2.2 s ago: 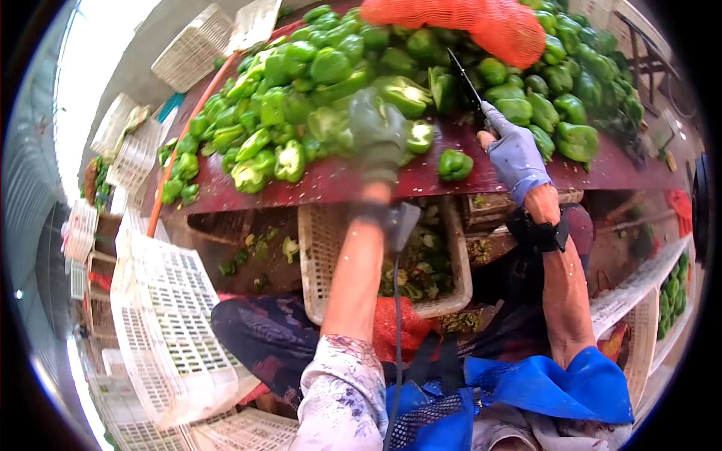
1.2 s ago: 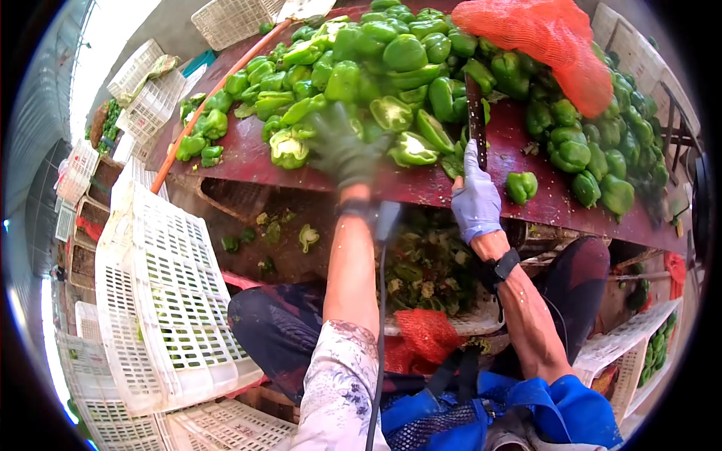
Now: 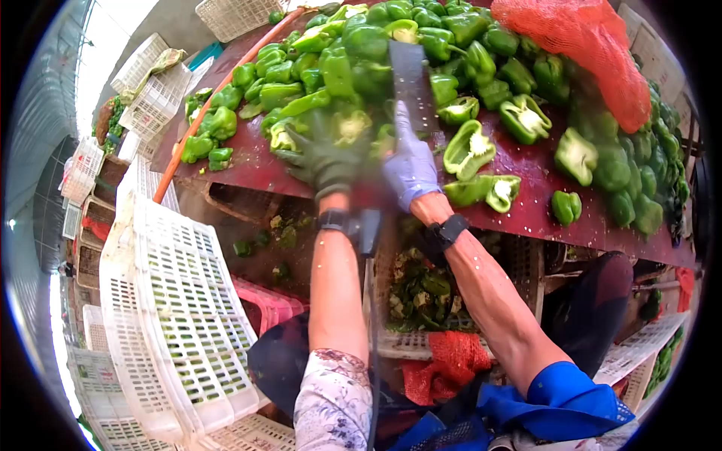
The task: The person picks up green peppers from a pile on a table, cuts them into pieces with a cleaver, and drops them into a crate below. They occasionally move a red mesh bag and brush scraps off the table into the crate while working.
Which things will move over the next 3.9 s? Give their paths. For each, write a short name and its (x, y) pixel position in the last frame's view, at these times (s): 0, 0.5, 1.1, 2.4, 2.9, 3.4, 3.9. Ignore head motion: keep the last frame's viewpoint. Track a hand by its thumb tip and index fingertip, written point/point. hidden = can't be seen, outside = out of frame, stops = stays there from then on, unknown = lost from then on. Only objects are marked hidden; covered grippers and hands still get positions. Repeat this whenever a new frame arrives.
cleaver: (412, 88) (409, 46) (552, 122) (629, 155) (637, 154) (627, 143) (628, 145)
green pepper half: (576, 156) (576, 156) (576, 156) (576, 156) (525, 145) (496, 142) (496, 142)
left hand: (355, 139)/(297, 118) (319, 135)/(297, 121) (516, 214)/(486, 161) (499, 164)/(487, 139) (523, 171)/(528, 145) (567, 172)/(562, 147) (578, 143)/(565, 124)
right hand: (392, 144)/(401, 100) (413, 128)/(420, 67) (548, 189)/(554, 155) (629, 213)/(631, 180) (632, 219)/(632, 182) (620, 200)/(626, 171) (625, 203)/(627, 173)

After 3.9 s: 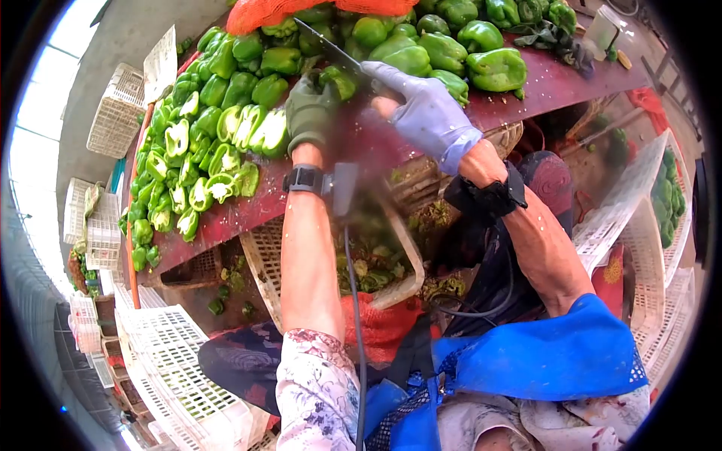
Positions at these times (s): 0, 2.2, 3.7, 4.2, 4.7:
cleaver: (333, 47) hidden outside hidden hidden
red mesh bag: (310, 9) hidden outside (164, 48) (156, 134)
left hand: (334, 77)/(320, 70) (304, 191)/(326, 197) (342, 31)/outside (202, 56)/(194, 59) unknown
right hand: (379, 99)/(366, 67) (424, 52)/(413, 10) (399, 22)/outside (437, 4)/outside unknown

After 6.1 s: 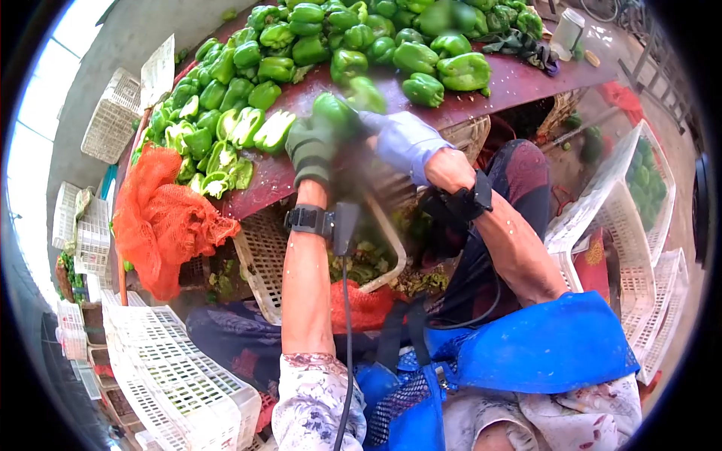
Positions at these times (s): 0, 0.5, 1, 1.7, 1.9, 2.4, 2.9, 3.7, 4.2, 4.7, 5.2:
cleaver: (355, 115) (360, 110) (241, 138) (340, 27) (351, 48) (355, 61) (310, 55) (332, 66) (345, 49) (326, 52) (299, 103)
large green pepper: (335, 113) (334, 111) (218, 137) hidden hidden hidden hidden hidden hidden hidden hidden
green pepper: (349, 67) (349, 67) (349, 67) (349, 67) (349, 67) (333, 77) hidden hidden hidden hidden hidden
green pepper: (310, 51) (310, 51) (310, 51) (310, 51) (310, 51) (310, 51) (310, 51) (277, 69) (283, 64) (319, 109) (312, 113)
left hand: (317, 116)/(317, 122) (331, 99)/(317, 105) (230, 128)/(198, 128) (271, 95)/(264, 95) (324, 62)/(320, 58) (349, 61)/(331, 62) (206, 107)/(187, 113) (283, 74)/(261, 68) (290, 69)/(267, 47) (338, 118)/(311, 92) (327, 131)/(300, 109)
right hand: (374, 139)/(367, 120) (392, 157)/(385, 125) (273, 166)/(262, 139) (377, 74)/(371, 49) (366, 71)/(366, 69) (376, 83)/(368, 69) (346, 98)/(340, 74) (369, 103)/(357, 79) (380, 90)/(373, 62) (366, 97)/(360, 69) (334, 127)/(326, 117)

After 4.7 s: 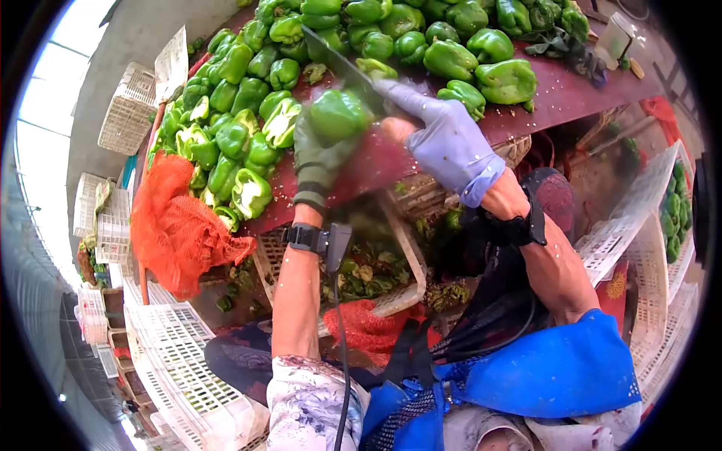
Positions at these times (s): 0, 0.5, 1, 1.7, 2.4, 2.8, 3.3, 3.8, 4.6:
cleaver: (338, 65) (312, 121) (378, 77) (387, 68) (322, 119) (350, 136) (422, 58) (387, 82) (336, 148)
green pepper: (338, 115) (332, 117) (330, 135) (349, 132) (341, 136) (302, 151) hidden hidden hidden
green pepper half: hidden hidden (379, 98) (379, 98) (379, 98) (379, 98) (374, 83) (337, 140) (331, 154)
left hand: (358, 133)/(328, 102) (348, 144)/(316, 117) (338, 147)/(311, 122) (346, 133)/(317, 108) (353, 150)/(326, 137) (319, 150)/(295, 137) (399, 93)/(379, 95) (303, 145)/(323, 132) (346, 166)/(319, 148)
right hand: (390, 126)/(382, 86) (353, 151)/(344, 136) (416, 119)/(406, 81) (425, 115)/(419, 77) (397, 165)/(373, 134) (398, 163)/(380, 137) (455, 106)/(455, 67) (434, 133)/(424, 95) (376, 178)/(373, 167)

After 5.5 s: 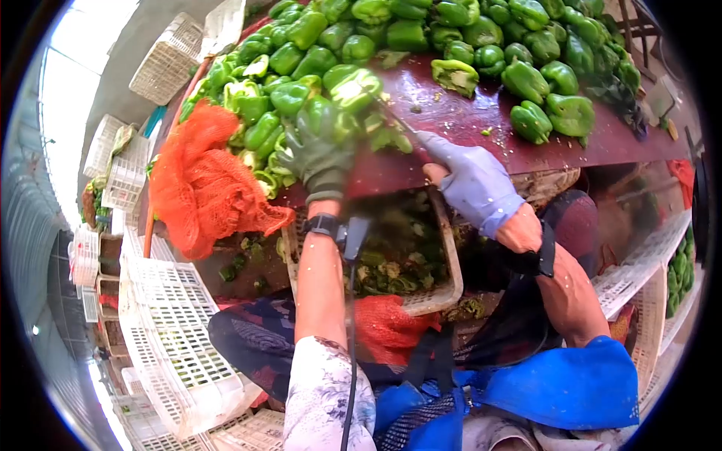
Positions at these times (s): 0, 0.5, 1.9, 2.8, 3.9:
cleaver: (395, 118) (430, 89) (421, 102) (425, 79) (509, 86)
left hand: (354, 132)/(325, 109) (354, 103)/(351, 100) (355, 138)/(362, 109) (324, 66)/(315, 45) (449, 110)/(443, 106)
right hand: (432, 170)/(425, 135) (469, 144)/(465, 111) (469, 156)/(461, 119) (474, 145)/(471, 107) (530, 153)/(532, 110)

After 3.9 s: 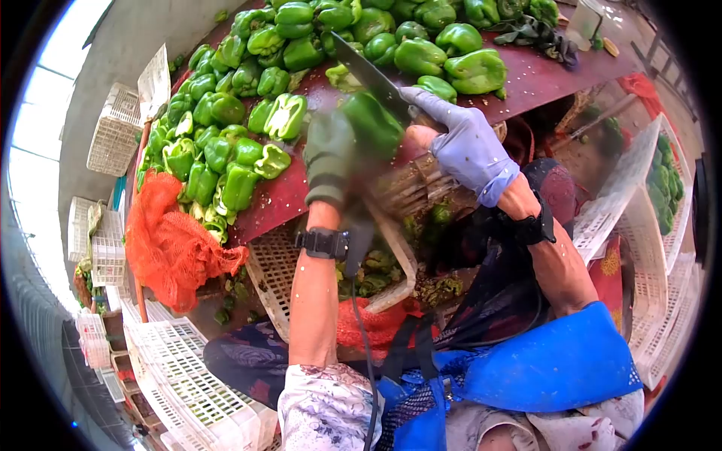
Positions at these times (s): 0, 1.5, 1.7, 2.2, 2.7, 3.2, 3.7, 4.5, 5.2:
cleaver: (370, 77) (345, 118) (341, 131) (354, 121) (196, 158) (284, 101) (315, 97) (334, 142) (397, 97)
green pepper: (371, 124) (345, 123) (336, 133) (334, 126) (171, 159) hidden hidden hidden hidden
green pepper: hidden hidden hidden (216, 115) (216, 115) (229, 108) (291, 146) (337, 139) (329, 154)
left hand: (343, 116)/(339, 112) (316, 144)/(311, 139) (316, 133)/(318, 132) (341, 109)/(322, 112) (155, 156)/(153, 156) (233, 104)/(226, 93) (284, 130)/(271, 122) (352, 155)/(333, 135) (342, 138)/(327, 126)
right hand: (412, 133)/(405, 89) (375, 150)/(362, 130) (386, 155)/(369, 129) (394, 171)/(386, 131) (279, 191)/(246, 161) (342, 148)/(328, 113) (368, 139)/(355, 101) (388, 182)/(375, 163) (430, 151)/(424, 111)

